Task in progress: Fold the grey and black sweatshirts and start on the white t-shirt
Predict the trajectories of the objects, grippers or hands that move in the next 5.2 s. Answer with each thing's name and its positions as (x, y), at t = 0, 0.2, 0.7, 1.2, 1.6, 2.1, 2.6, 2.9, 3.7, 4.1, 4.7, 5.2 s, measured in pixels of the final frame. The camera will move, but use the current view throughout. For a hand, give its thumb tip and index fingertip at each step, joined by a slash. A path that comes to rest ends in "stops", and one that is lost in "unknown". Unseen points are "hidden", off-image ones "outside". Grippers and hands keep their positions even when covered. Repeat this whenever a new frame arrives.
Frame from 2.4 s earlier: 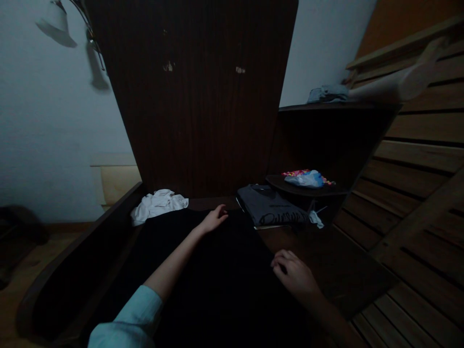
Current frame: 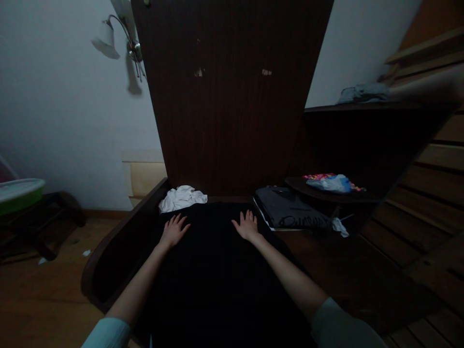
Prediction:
black sweatshirt: (218, 276) (219, 276) (220, 276) (217, 273) (218, 274) (220, 276) (220, 276) (221, 274) (223, 277) stops
left hand: (187, 225)/(185, 218) (198, 229)/(198, 223) (262, 260)/(266, 259) (273, 258)/(272, 248) (285, 258)/(281, 246) (232, 227)/(230, 223) (222, 225)/(221, 218) (232, 234)/(233, 225) (183, 222)/(179, 212) (180, 227)/(168, 221) (174, 225)/(172, 221) (160, 228)/(160, 219)
right hand: (233, 220)/(242, 213) (231, 220)/(241, 214) (241, 216)/(245, 214) (240, 220)/(245, 213) (240, 220)/(245, 215) (238, 218)/(245, 216) (237, 220)/(245, 217) (240, 219)/(243, 211) (238, 220)/(245, 211) (237, 220)/(244, 211) (196, 249)/(194, 233) (195, 254)/(190, 242)

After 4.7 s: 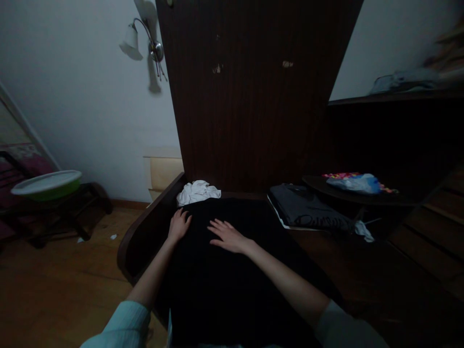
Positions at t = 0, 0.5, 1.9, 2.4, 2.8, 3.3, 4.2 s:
left hand: (190, 217)/(187, 212) (178, 218)/(178, 210) (191, 251)/(193, 240) (180, 275)/(179, 270) (220, 275)/(217, 277) (226, 277)/(221, 267) (229, 252)/(228, 244)
right hand: (211, 240)/(208, 225) (210, 244)/(205, 233) (216, 227)/(213, 223) (215, 223)/(214, 217) (217, 225)/(218, 209) (221, 224)/(220, 210) (221, 223)/(218, 208)

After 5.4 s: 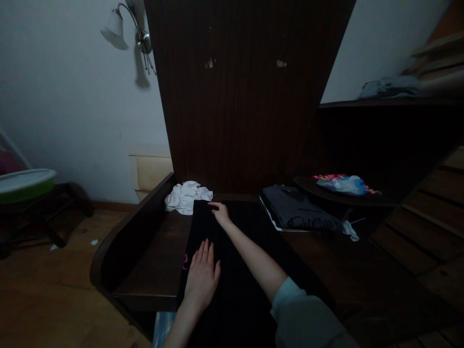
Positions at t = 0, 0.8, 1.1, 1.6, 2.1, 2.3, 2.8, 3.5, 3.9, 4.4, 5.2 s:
left hand: (216, 261)/(213, 245) (217, 262)/(215, 246) (218, 262)/(216, 247) (204, 211)/(204, 210) (196, 208)/(196, 206) (193, 205)/(194, 203) (201, 210)/(201, 211) (202, 325)/(204, 323) (209, 310)/(210, 297) (219, 268)/(217, 251) (206, 215)/(206, 214)
right hand: (213, 212)/(207, 204) (190, 226)/(192, 216) (205, 215)/(203, 209) (221, 212)/(219, 208) (218, 217)/(216, 212) (218, 215)/(211, 215) (211, 219)/(209, 216) (211, 219)/(210, 215) (211, 218)/(210, 214) (214, 215)/(210, 210) (211, 218)/(210, 209)

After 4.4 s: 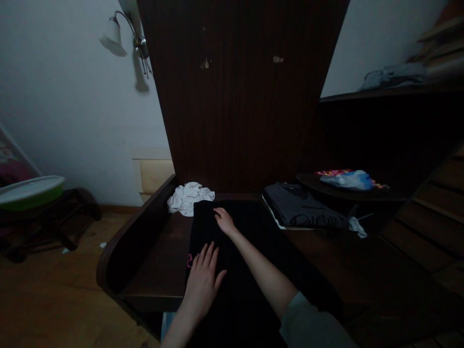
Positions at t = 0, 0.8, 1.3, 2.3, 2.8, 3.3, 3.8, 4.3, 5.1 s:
black sweatshirt: (243, 271) (241, 268) (241, 269) (243, 267) (245, 266) (238, 263) (237, 269) (236, 268) (234, 266)
left hand: (223, 267)/(220, 251) (208, 215)/(208, 214) (219, 214)/(216, 215) (234, 225)/(242, 223) (235, 225)/(242, 223) (230, 219)/(234, 220) (236, 215)/(231, 222) (235, 216)/(234, 221) (227, 206)/(229, 203)
right hand: (216, 215)/(212, 210) (213, 218)/(213, 209) (230, 208)/(225, 206) (256, 218)/(259, 210) (267, 220)/(261, 216) (234, 226)/(234, 222) (248, 245)/(251, 238) (287, 275)/(283, 266) (271, 298)/(255, 279)

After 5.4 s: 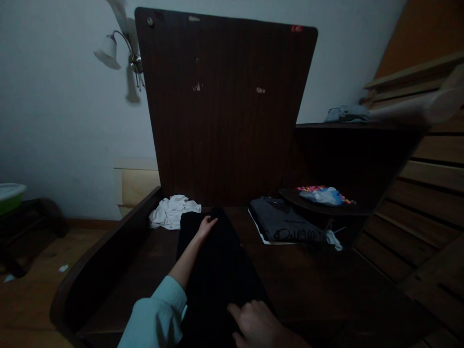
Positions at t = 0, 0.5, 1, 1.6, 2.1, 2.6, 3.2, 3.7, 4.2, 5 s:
left hand: (217, 218)/(215, 218) (211, 222)/(213, 209) (225, 228)/(220, 220) (204, 222)/(203, 226) (210, 243)/(205, 247) (208, 239)/(207, 245) (209, 241)/(207, 246) (208, 237)/(207, 244) (209, 237)/(207, 245) (213, 241)/(215, 231)
right hand: (239, 341)/(232, 318) (230, 260)/(225, 248) (230, 264)/(222, 261) (233, 258)/(234, 267) (213, 243)/(217, 246) (217, 244)/(217, 248) (216, 241)/(216, 246) (216, 244)/(215, 248) (215, 248)/(215, 251) (212, 250)/(215, 247)

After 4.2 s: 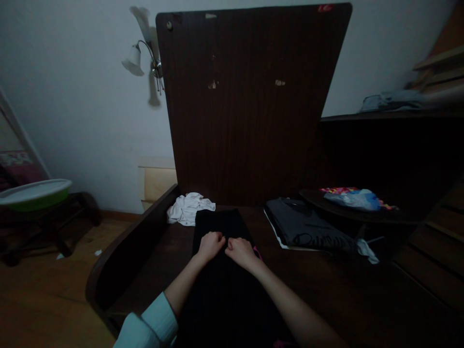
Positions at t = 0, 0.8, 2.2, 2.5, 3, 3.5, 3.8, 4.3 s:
black sweatshirt: (229, 285) (229, 286) (230, 305) (231, 305) (241, 294) (242, 278) (242, 277) (244, 283)
left hand: (223, 237)/(221, 245) (227, 241)/(229, 231) (223, 280)/(220, 259) (235, 308)/(229, 274) (245, 284)/(242, 260) (243, 237)/(242, 225) (242, 232)/(239, 221) (234, 297)/(237, 272)
right hand: (229, 249)/(229, 251) (225, 250)/(229, 247) (236, 269)/(235, 250) (240, 289)/(241, 267) (248, 272)/(250, 255) (246, 232)/(248, 223) (249, 226)/(249, 221) (258, 297)/(254, 275)

